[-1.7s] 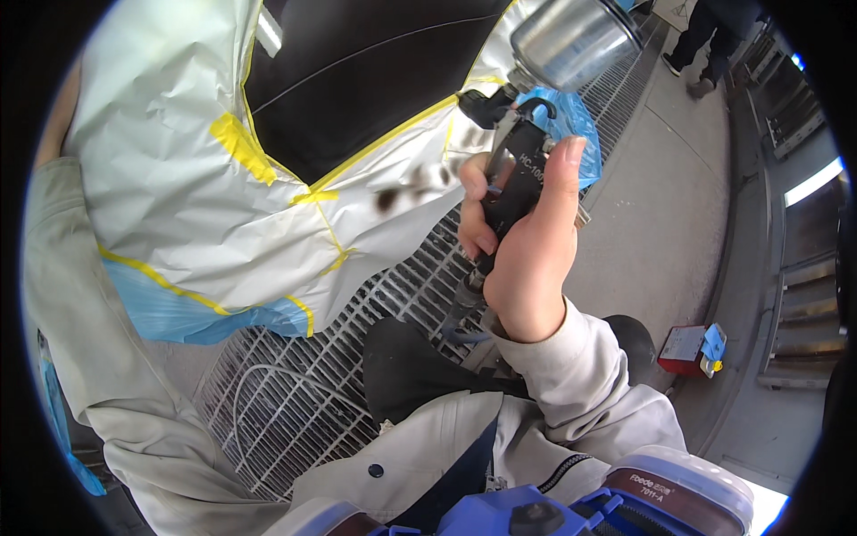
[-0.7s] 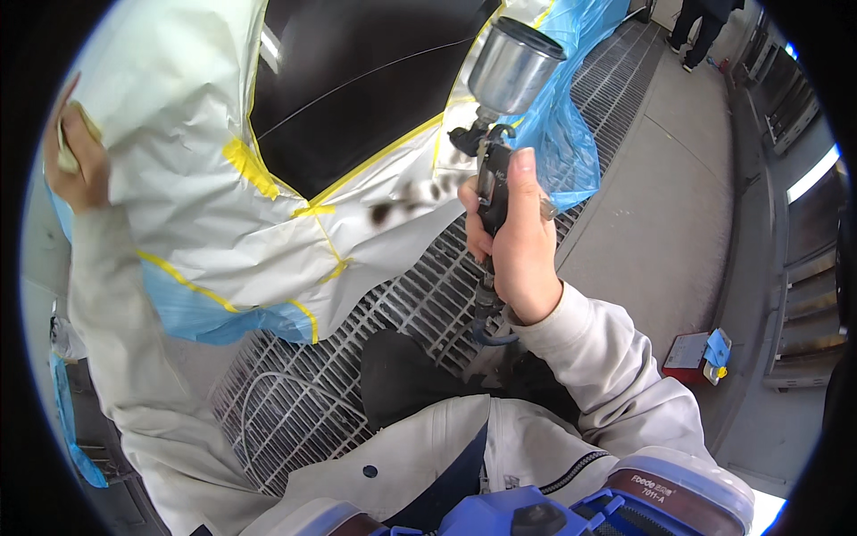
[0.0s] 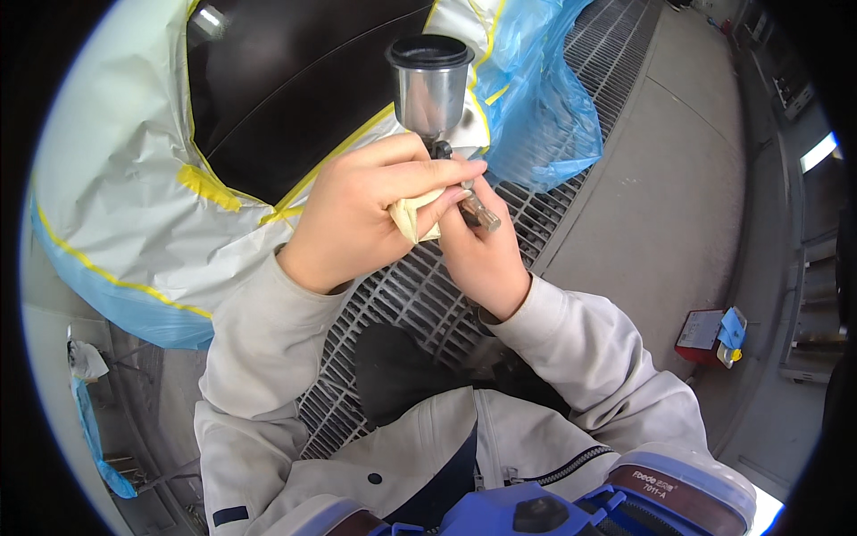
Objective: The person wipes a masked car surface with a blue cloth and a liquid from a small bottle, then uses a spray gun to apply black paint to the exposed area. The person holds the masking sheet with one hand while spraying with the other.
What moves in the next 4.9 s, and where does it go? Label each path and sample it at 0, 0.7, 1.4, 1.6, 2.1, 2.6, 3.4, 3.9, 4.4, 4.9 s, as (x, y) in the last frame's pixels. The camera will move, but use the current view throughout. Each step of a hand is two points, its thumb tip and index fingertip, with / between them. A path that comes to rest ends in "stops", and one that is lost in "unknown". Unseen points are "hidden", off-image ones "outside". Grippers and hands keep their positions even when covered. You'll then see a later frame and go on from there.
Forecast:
spray gun with metal cup: (439, 145) (462, 210) (423, 236) (399, 245) (364, 240) (369, 240) (378, 235) (379, 241) (408, 204) (405, 218)
pale yellow cloth: (412, 214) (455, 258) (481, 376) (453, 375) (443, 399) (431, 397) (380, 338) (405, 299) (442, 330) (456, 328)
left hand: (443, 198)/(469, 168) (471, 244)/(479, 226) (494, 356)/(517, 335) (466, 354)/(482, 327) (454, 372)/(472, 347) (444, 362)/(452, 344) (397, 312)/(391, 309) (427, 285)/(416, 266) (440, 289)/(451, 285) (450, 292)/(461, 291)
right hand: (435, 201)/(435, 153) (460, 247)/(465, 208) (428, 245)/(422, 249) (407, 248)/(401, 261) (368, 243)/(363, 259) (374, 243)/(372, 263) (380, 247)/(377, 254) (384, 292)/(386, 237) (410, 205)/(415, 234) (410, 216)/(419, 251)

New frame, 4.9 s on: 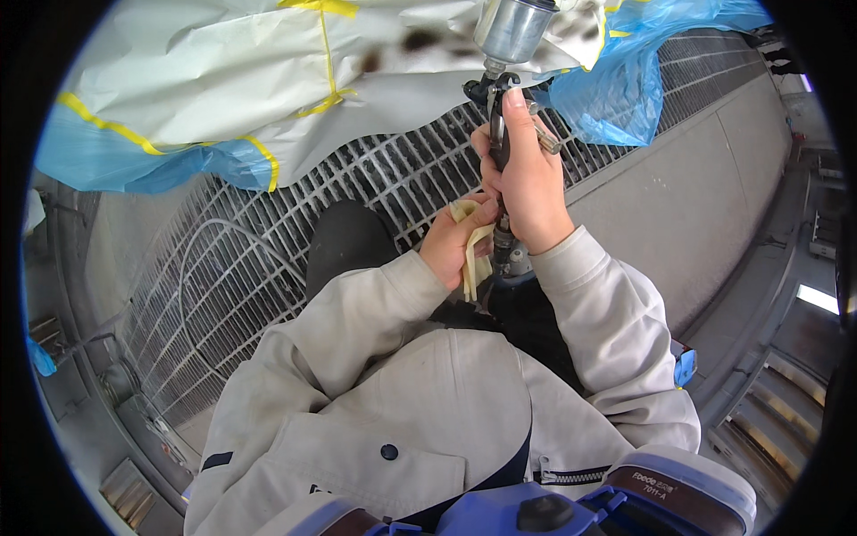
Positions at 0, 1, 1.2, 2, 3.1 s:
spray gun with metal cup: (501, 88) (438, 100) (439, 100) (513, 77) (525, 97)
pale yellow cloth: (474, 247) (446, 248) (448, 248) (464, 246) (483, 259)
left hand: (488, 202)/(497, 205) (455, 208)/(462, 209) (457, 210)/(465, 207) (484, 204)/(497, 197) (500, 222)/(514, 226)
right hand: (514, 90)/(490, 137) (443, 107)/(436, 140) (441, 110)/(435, 140) (527, 73)/(498, 121) (542, 105)/(516, 142)

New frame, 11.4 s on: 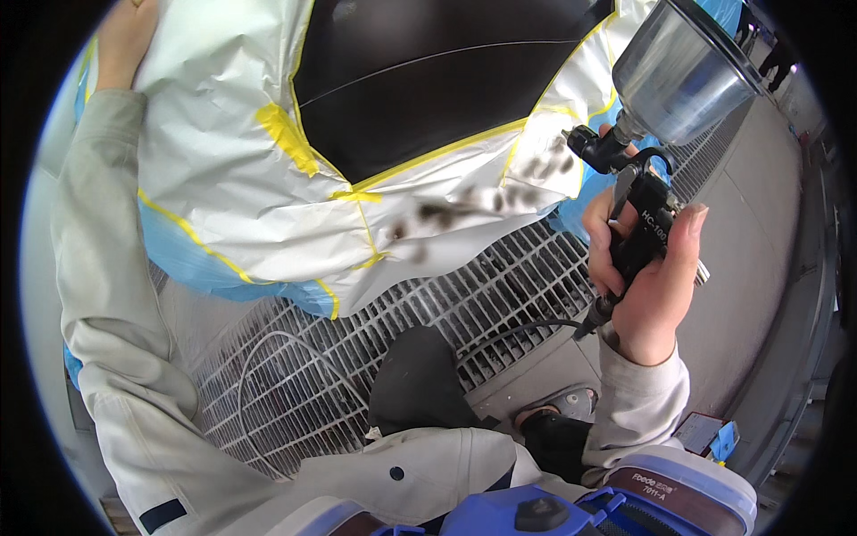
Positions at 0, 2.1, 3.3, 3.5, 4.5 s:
spray gun with metal cup: (643, 167) (625, 181) (638, 175) (655, 173) (664, 181)
right hand: (704, 196)/(610, 176) (682, 207)/(596, 172) (675, 199)/(606, 175) (688, 199)/(618, 185) (707, 204)/(637, 185)

